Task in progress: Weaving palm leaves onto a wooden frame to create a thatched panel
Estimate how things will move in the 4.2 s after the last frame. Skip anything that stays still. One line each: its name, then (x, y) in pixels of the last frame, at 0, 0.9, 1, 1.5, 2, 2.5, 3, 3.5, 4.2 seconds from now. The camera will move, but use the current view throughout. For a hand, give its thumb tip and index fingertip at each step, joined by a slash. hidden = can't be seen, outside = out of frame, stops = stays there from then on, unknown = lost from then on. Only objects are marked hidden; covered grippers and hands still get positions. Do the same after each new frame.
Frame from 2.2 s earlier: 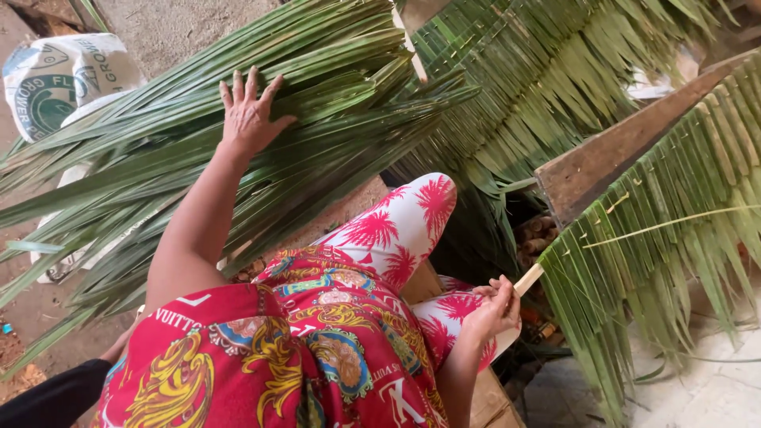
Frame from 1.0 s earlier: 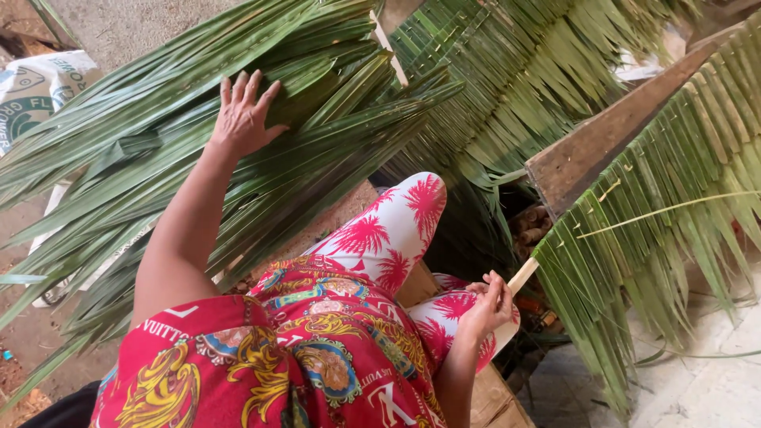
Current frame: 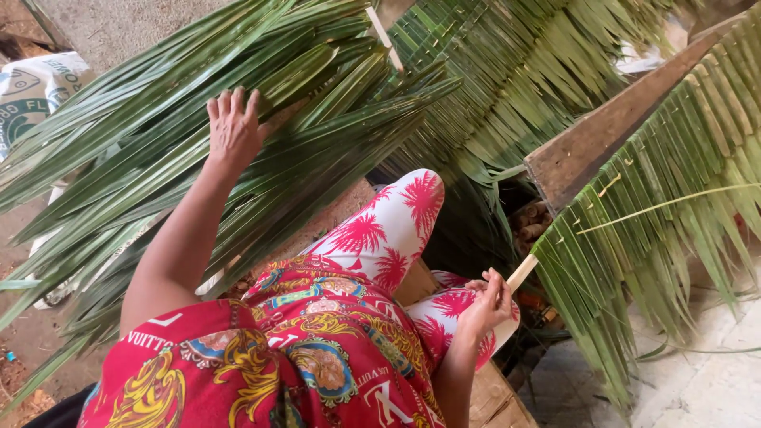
long green palm leaves: hidden hidden hidden hidden hidden (278, 131) (263, 128) (313, 209) (337, 207)
left hand: (265, 123)/(256, 87) (309, 142)/(292, 104) (318, 154)/(296, 113) (259, 87)/(257, 63) (258, 76)/(256, 55) (298, 133)/(287, 115) (309, 123)/(296, 105) (333, 195)/(327, 187) (313, 154)/(306, 143)
right hand: (498, 274)/(494, 271) (498, 273)/(494, 269) (498, 273)/(494, 270) (497, 274)/(494, 269) (497, 273)/(494, 268) (497, 270)/(493, 267) (499, 268)/(496, 263) (404, 168)/(400, 171) (394, 170)/(398, 178)

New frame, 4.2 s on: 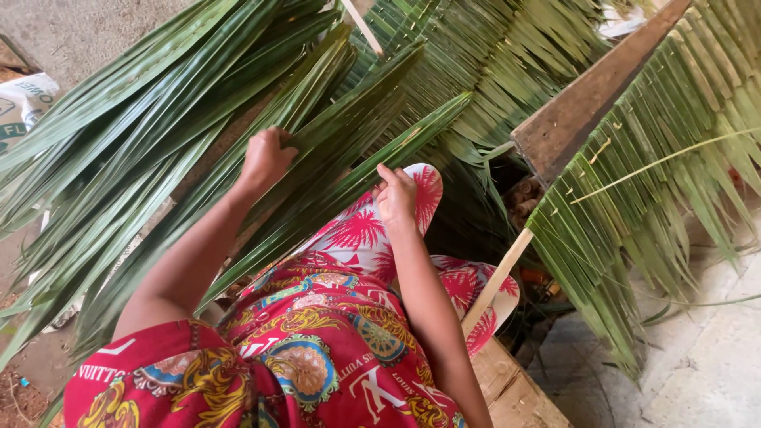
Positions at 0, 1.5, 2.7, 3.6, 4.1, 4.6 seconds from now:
long green palm leaves: (327, 204) (316, 192) (249, 91) (313, 86) (402, 134) (434, 169)
left hand: (298, 154)/(290, 143) (302, 190)/(306, 172) (360, 172)/(371, 159) (387, 151)/(381, 143) (430, 191)/(443, 169) (463, 224)/(481, 211)
right hand: (379, 161)/(385, 168) (384, 158)/(392, 151) (436, 144)/(431, 145) (445, 191)/(436, 196) (498, 220)/(493, 225) (535, 259)/(526, 270)

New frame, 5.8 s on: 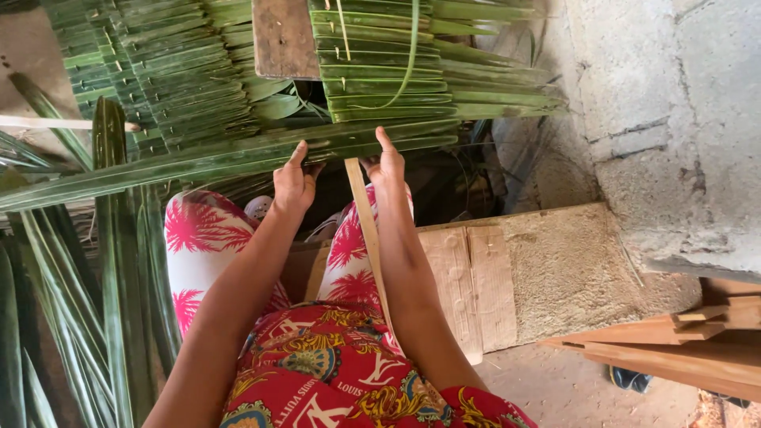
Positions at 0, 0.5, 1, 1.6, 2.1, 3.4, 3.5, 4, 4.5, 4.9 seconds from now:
long green palm leaves: (232, 158) (234, 159) (232, 159) (383, 146) (404, 137) (405, 151) (405, 151) (401, 148) (397, 143) (395, 138)
left hand: (304, 165)/(306, 147) (301, 152)/(305, 152) (329, 146)/(324, 146) (348, 139)/(336, 147) (346, 131)/(344, 140) (340, 129)/(341, 129) (340, 128)/(341, 129) (329, 136)/(341, 137) (328, 147)/(343, 157) (330, 148)/(346, 158)
right hand: (377, 123)/(384, 137) (368, 123)/(381, 140) (371, 131)/(380, 143) (367, 133)/(375, 147) (371, 129)/(377, 151) (408, 134)/(411, 155) (409, 133)/(411, 155) (405, 132)/(407, 152) (403, 120)/(406, 144) (402, 116)/(405, 139)

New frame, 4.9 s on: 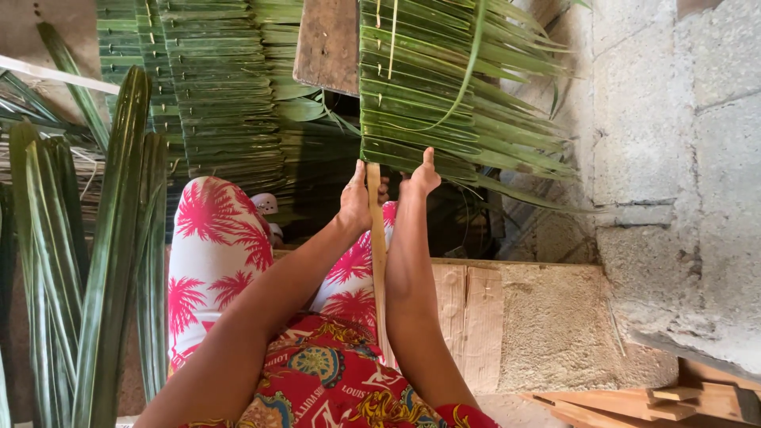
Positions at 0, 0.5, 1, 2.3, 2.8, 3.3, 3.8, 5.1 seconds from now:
thin stitching strip: (476, 48) (476, 48) (476, 48) (431, 47) (373, 28) (386, 25) (476, 99) (396, 171)
left hand: (360, 160)/(373, 172) (371, 130)/(368, 146) (373, 134)/(372, 148) (385, 90)/(377, 81) (375, 100)/(368, 106) (374, 130)/(368, 126) (376, 141)/(366, 139) (338, 173)/(344, 166)
right hand: (432, 141)/(429, 163) (433, 133)/(429, 155) (429, 128)/(426, 151) (386, 146)/(387, 164) (387, 152)/(388, 160) (391, 147)/(388, 161) stops

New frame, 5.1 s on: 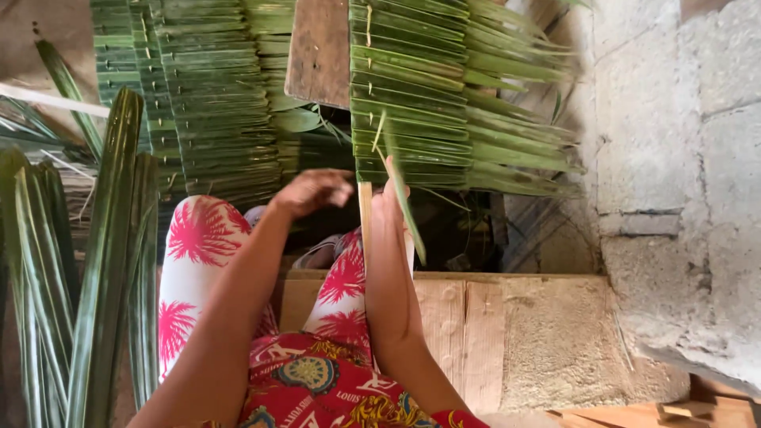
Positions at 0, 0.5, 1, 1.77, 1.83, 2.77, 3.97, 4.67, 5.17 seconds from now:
thin stitching strip: (397, 178) (450, 138) (468, 127) (451, 131) (440, 136) hidden (393, 104) (400, 84) (402, 53)
left hand: (340, 182)/(346, 175) (359, 181)/(366, 181) (362, 182)/(365, 185) (355, 174)/(356, 174) (347, 168)/(349, 164) unknown
right hand: (391, 151)/(392, 171) (384, 151)/(387, 165) (385, 155)/(390, 172) (385, 156)/(389, 174) (386, 155)/(390, 173) (389, 161)/(384, 171) (384, 159)/(384, 178) (396, 166)/(386, 179) (404, 170)/(389, 170)

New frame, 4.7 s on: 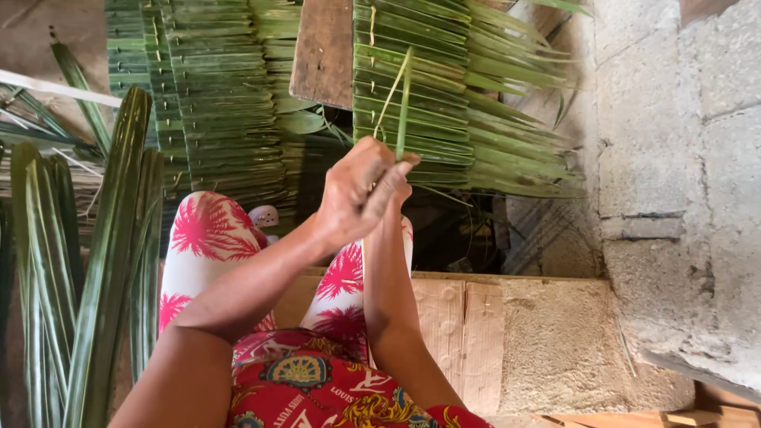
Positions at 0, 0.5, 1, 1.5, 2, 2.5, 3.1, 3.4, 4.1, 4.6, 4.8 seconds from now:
long green palm leaves: (428, 177) (424, 179) (418, 180) (406, 169) (410, 168) (439, 168) (424, 177) stops
thin stitching strip: (407, 77) (409, 48) (441, 49) (435, 26) (507, 108) (451, 20) stops
thatched palm panel on a wooden stick: (428, 92) (426, 92) (422, 94) (413, 84) (416, 82) (445, 69) (394, 50) stops
long green palm leaf: hidden hidden hidden hidden hidden hidden (138, 309) (137, 284) (87, 264) (161, 291) (162, 290)
left hand: (405, 170)/(404, 177) (386, 183)/(396, 171) (387, 169)/(391, 172) (399, 251)/(401, 238) (398, 269)/(396, 269) (357, 240)/(350, 205) (234, 188)/(237, 190) (184, 218)/(145, 204) (153, 223)/(141, 212) (140, 258)/(97, 251) (164, 260)/(94, 241)
right hand: (399, 161)/(390, 174) (407, 166)/(393, 166) (396, 160)/(383, 170) (376, 204)/(392, 163) (390, 143)/(391, 158) (417, 141)/(411, 166) (433, 181)/(438, 179) (418, 210)/(426, 201) (251, 215)/(250, 200) (198, 196)/(194, 189) (201, 201)/(196, 194)

